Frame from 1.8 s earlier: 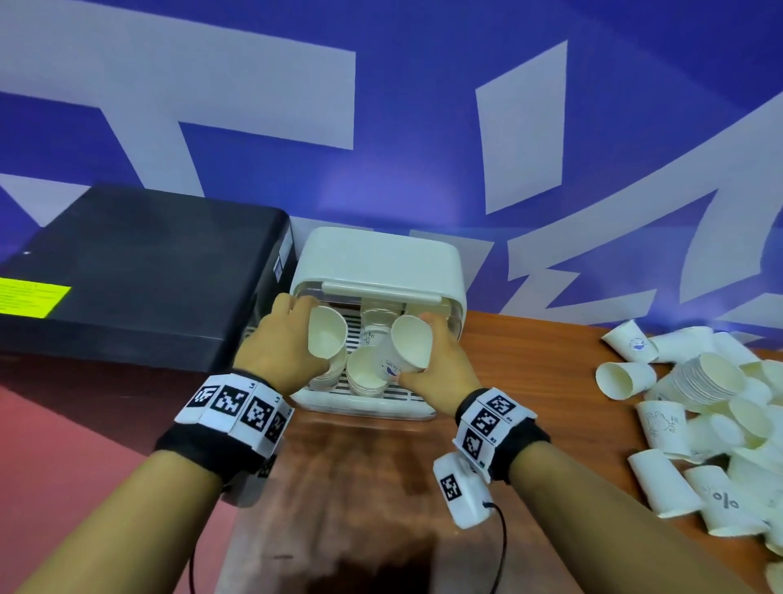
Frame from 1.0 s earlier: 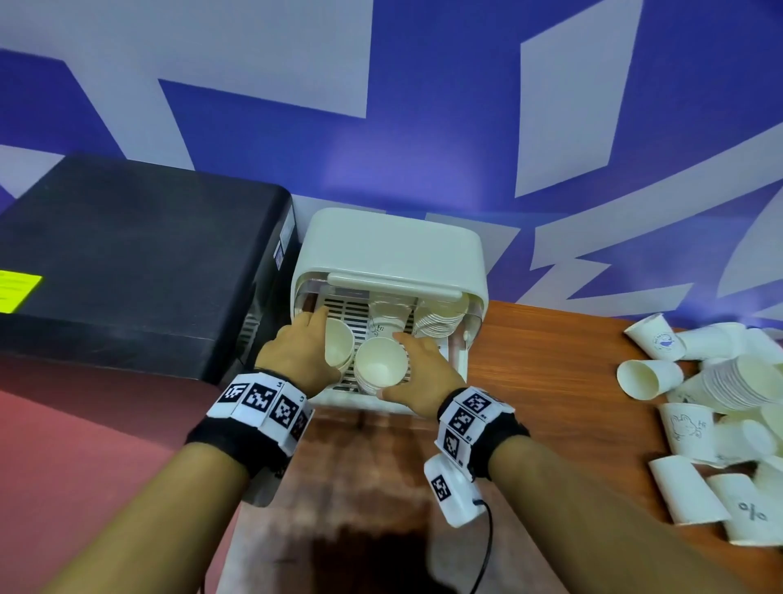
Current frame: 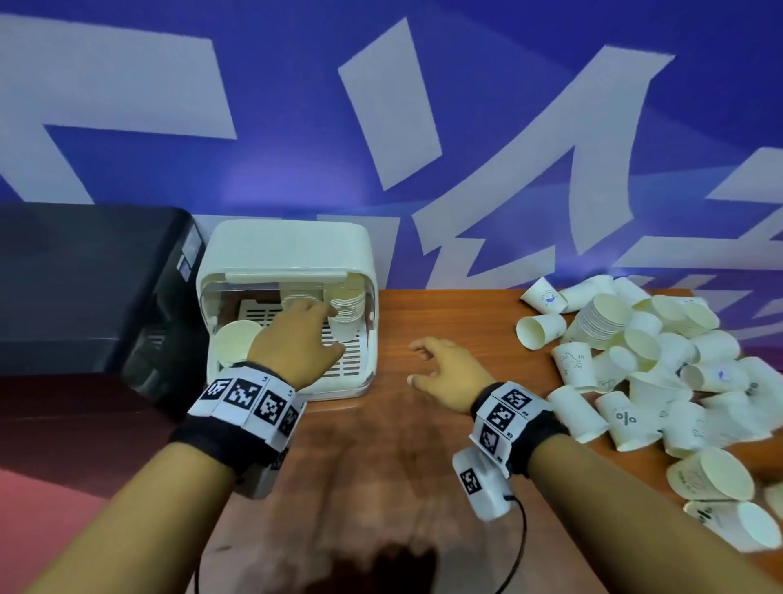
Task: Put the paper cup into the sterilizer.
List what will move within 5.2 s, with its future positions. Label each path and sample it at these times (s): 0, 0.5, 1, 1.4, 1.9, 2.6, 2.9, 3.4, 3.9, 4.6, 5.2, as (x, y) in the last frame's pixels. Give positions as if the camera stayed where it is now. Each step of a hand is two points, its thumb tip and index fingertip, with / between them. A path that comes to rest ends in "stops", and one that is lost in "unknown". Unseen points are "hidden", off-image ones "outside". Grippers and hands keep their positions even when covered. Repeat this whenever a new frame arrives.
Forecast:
paper cup with percent sign: (577, 414) (577, 414) (577, 414) (577, 414) (583, 420) (553, 368) (507, 348) (433, 341) (353, 349) (218, 324) (233, 326)
paper cup with rabbit drawing: (575, 365) (575, 365) (575, 365) (575, 365) (574, 368) (579, 361) (558, 349) (481, 345) (410, 356) (288, 316) (287, 320)
left hand: (343, 341)/(335, 306) (532, 352)/(513, 324) (560, 360)/(540, 335) (581, 381)/(552, 360) (593, 394)/(553, 382) (555, 377)/(528, 357) (523, 372)/(483, 327) (455, 375)/(420, 319) (370, 379)/(340, 318) (221, 356)/(204, 293) (238, 354)/(219, 300)
right hand: (405, 377)/(406, 345) (580, 375)/(570, 355) (613, 367)/(601, 352) (595, 368)/(574, 341) (586, 369)/(559, 339) (589, 354)/(570, 339) (569, 346)/(559, 338) (494, 342)/(491, 344) (422, 351)/(416, 353) (296, 327)/(291, 321) (288, 337)/(289, 341)

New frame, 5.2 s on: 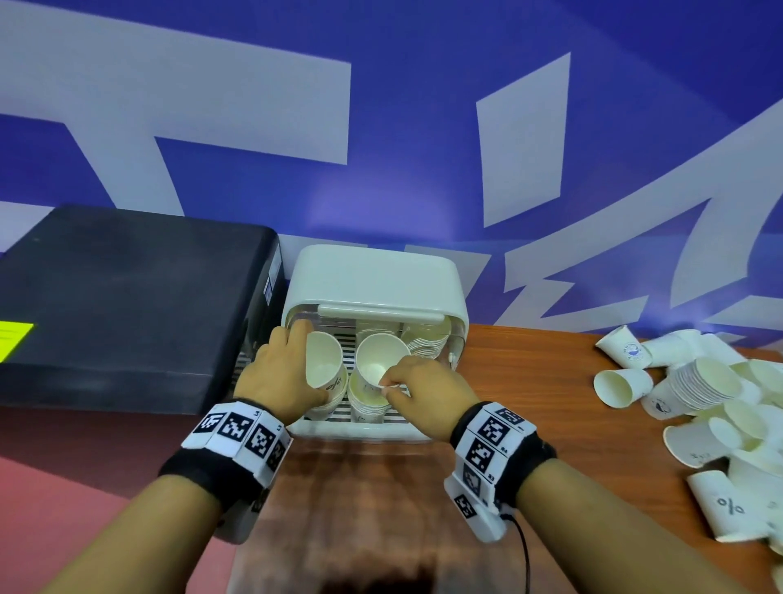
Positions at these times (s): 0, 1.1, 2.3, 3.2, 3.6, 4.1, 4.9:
paper cup with percent sign: (322, 363) (321, 380) (306, 374) stops
paper cup with rabbit drawing: (380, 363) (364, 383) (365, 389) stops
left hand: (329, 397)/(311, 334) (306, 400)/(317, 348) (388, 381)/(389, 354) (751, 509)/(718, 471) outside/(781, 506) outside outside
right hand: (386, 385)/(381, 386) (374, 403)/(364, 406) (432, 417)/(419, 399) outside/(770, 497) outside outside outside

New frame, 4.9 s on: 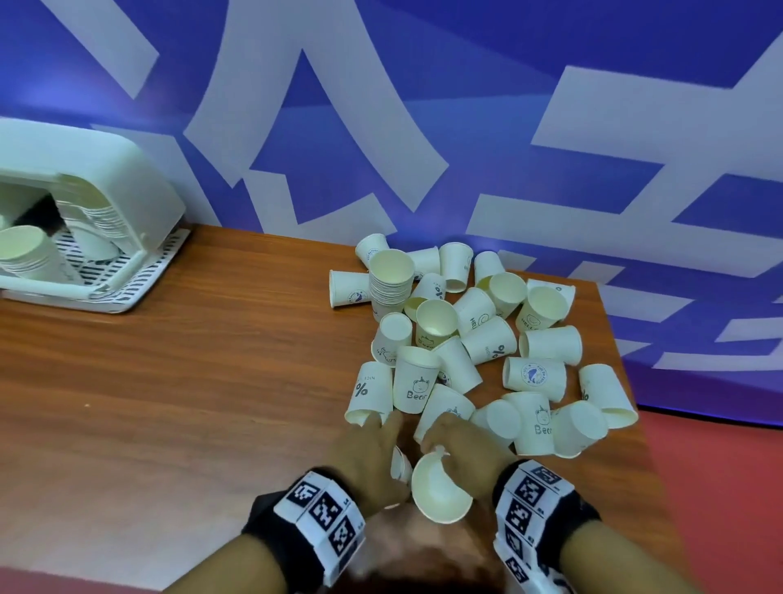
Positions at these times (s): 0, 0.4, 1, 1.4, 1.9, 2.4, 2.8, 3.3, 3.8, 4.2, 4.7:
paper cup with percent sign: (399, 467) (327, 385) (196, 318) (140, 310) (1, 258) outside outside outside outside outside outside
paper cup with round doodle: (440, 487) (372, 376) (245, 298) (196, 281) (64, 251) outside outside outside outside (7, 230) (6, 239)
left hand: (408, 481)/(399, 430) (329, 392)/(319, 342) (178, 315)/(176, 273) (117, 301)/(116, 257) outside outside outside outside outside outside outside
right hand: (446, 450)/(419, 442) (402, 366)/(367, 342) (218, 317)/(261, 274) (184, 303)/(208, 253) (39, 257)/(93, 213) outside/(2, 194) outside outside outside outside outside

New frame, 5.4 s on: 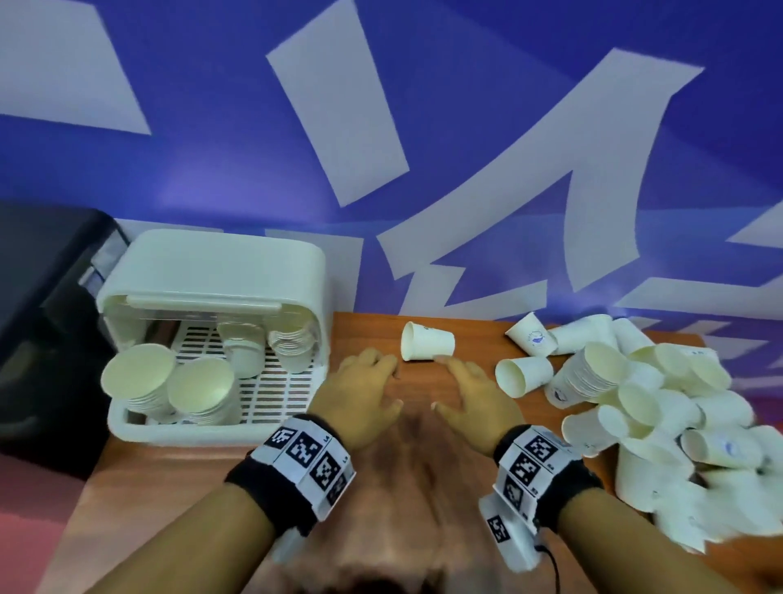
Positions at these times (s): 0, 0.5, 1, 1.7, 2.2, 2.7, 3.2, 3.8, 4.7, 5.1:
paper cup with percent sign: (427, 342) (443, 342) (438, 347) (437, 358) (357, 390) (148, 379) (104, 355) (116, 345) (148, 365) (153, 374)
paper cup with blue logo: (524, 375) (522, 373) (515, 380) (488, 376) (412, 389) (349, 367) (248, 343) (194, 359) (198, 377) (200, 386)
left hand: (403, 396)/(400, 369) (448, 360)/(438, 339) (441, 360)/(432, 349) (443, 346)/(452, 331) (358, 367)/(370, 348) (108, 367)/(135, 342) (55, 346)/(80, 329) (83, 359)/(106, 345) (113, 373)/(136, 370) (118, 388)/(145, 379)
right hand: (429, 400)/(432, 353) (512, 386)/(489, 346) (521, 385)/(490, 350) (495, 375)/(497, 347) (417, 377)/(425, 340) (323, 369)/(339, 311) (216, 361)/(238, 288) (160, 379)/(184, 315) (167, 400)/(194, 337) (178, 417)/(203, 348)

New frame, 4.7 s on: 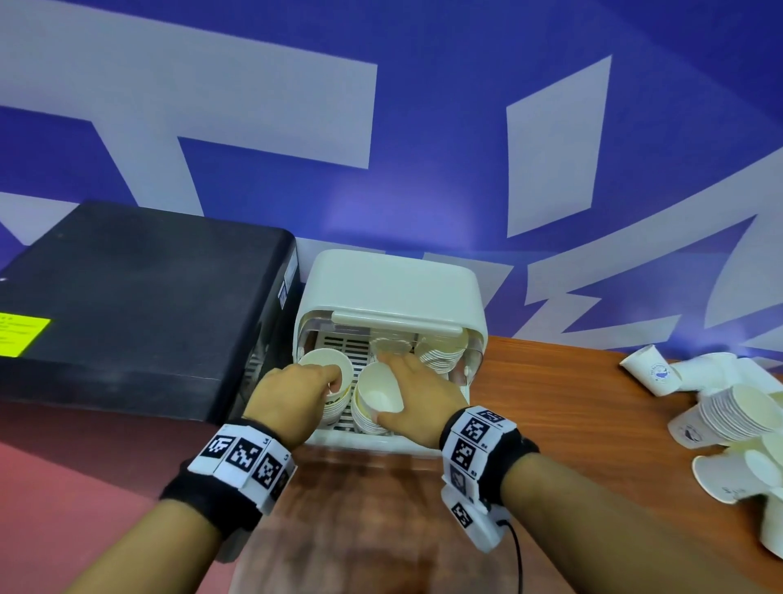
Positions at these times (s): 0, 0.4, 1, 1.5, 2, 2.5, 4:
paper cup with percent sign: (327, 374) (325, 381) (308, 375) stops
left hand: (321, 381)/(336, 379) (320, 395)/(335, 388) (420, 391)/(424, 375) (650, 440)/(647, 427) outside outside outside
right hand: (368, 410)/(378, 351) (371, 426)/(378, 362) (456, 432)/(457, 369) (693, 479)/(675, 412) outside outside outside

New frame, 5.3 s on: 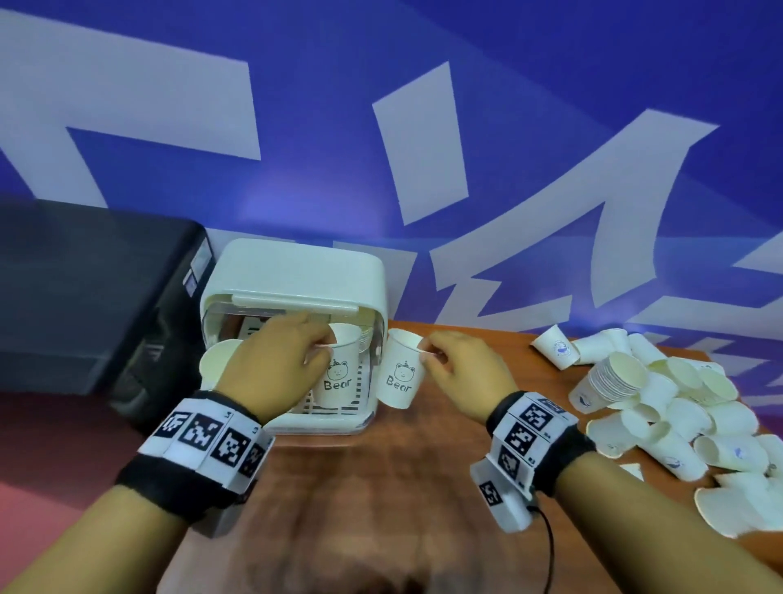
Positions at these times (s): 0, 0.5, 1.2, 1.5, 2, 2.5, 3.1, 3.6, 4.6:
paper cup with Bear print: (338, 365) (190, 362) (204, 337) (211, 349) (219, 357) (221, 361) (232, 367) (243, 374) hidden
paper cup with Bear print: (400, 369) (304, 370) (286, 350) (280, 358) (280, 364) (280, 373) stops
left hand: (332, 347)/(335, 346) (189, 352)/(199, 349) (212, 350)/(223, 349) (221, 368)/(231, 366) (226, 374)/(236, 375) (227, 377)/(240, 377) (268, 356)/(279, 344) (392, 387)/(398, 377) (601, 416)/(595, 409)
right hand: (425, 352)/(420, 355) (326, 354)/(316, 357) (304, 353)/(300, 351) (292, 371)/(288, 370) (295, 378)/(286, 381) (301, 379)/(285, 386) (317, 381)/(307, 376) (434, 409)/(420, 405) (635, 431)/(619, 427)

